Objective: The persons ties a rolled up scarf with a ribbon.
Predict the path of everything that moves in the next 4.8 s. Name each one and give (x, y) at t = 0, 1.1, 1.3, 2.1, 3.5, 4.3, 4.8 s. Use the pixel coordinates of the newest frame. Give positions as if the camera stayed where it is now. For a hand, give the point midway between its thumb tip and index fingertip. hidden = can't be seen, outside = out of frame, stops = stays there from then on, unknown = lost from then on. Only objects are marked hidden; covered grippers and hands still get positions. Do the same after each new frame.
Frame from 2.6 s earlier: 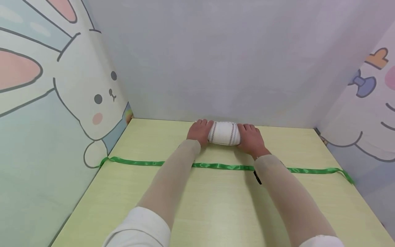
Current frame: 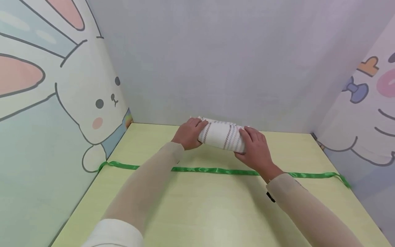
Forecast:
rolled white striped scarf: (221, 136) (221, 143) (220, 146) (219, 156) (218, 167) (220, 170) (219, 170)
left hand: (206, 132) (202, 136) (201, 136) (203, 141) (211, 148) (215, 150) (215, 150)
right hand: (240, 143) (247, 154) (243, 158) (234, 173) (221, 193) stops

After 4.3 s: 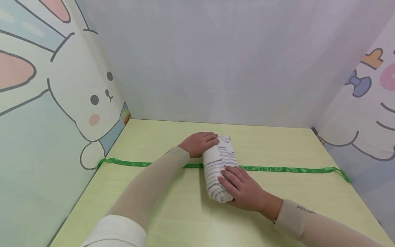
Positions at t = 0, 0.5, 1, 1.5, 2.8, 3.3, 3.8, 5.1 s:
left hand: (215, 147) (215, 146) (215, 147) (215, 145) (212, 143) (206, 141) (199, 142) (201, 166)
right hand: (221, 193) (219, 191) (218, 196) (218, 194) (219, 187) (234, 158) (240, 152) (235, 167)

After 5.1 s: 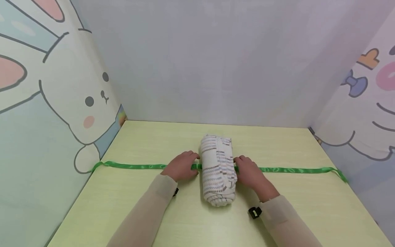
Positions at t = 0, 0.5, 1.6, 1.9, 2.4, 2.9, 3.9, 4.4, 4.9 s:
green satin ribbon: (197, 167) (198, 167) (198, 165) (199, 161) (201, 156) (201, 153) (204, 149) (205, 153) (205, 154)
left hand: (198, 167) (196, 170) (193, 170) (195, 165) (199, 159) (200, 153) (205, 150) (204, 156) (202, 163)
right hand: (233, 168) (232, 170) (235, 168) (235, 163) (235, 157) (236, 155) (235, 152) (235, 160) (234, 163)

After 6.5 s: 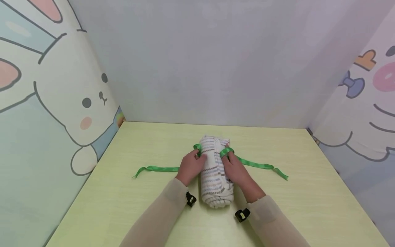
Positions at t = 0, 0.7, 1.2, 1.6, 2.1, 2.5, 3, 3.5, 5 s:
green satin ribbon: (199, 149) (196, 148) (198, 156) (198, 153) (201, 150) (203, 150) (205, 143) (222, 151) (220, 142)
left hand: (203, 154) (198, 153) (197, 146) (193, 144) (197, 143) (202, 143) (209, 141) (215, 140) (220, 143)
right hand: (225, 151) (227, 150) (235, 150) (241, 150) (243, 150) (238, 149) (231, 147) (226, 149) (220, 149)

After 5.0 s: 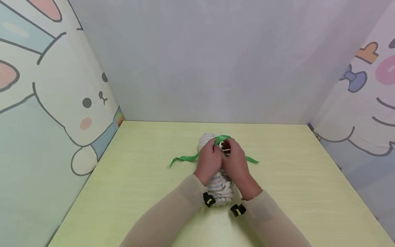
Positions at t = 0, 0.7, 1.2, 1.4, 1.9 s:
green satin ribbon: (220, 140) (220, 141) (219, 150) stops
left hand: (220, 141) (218, 140) (215, 138) (213, 139) (210, 136)
right hand: (220, 147) (225, 144) (230, 142) (231, 141) (225, 145)

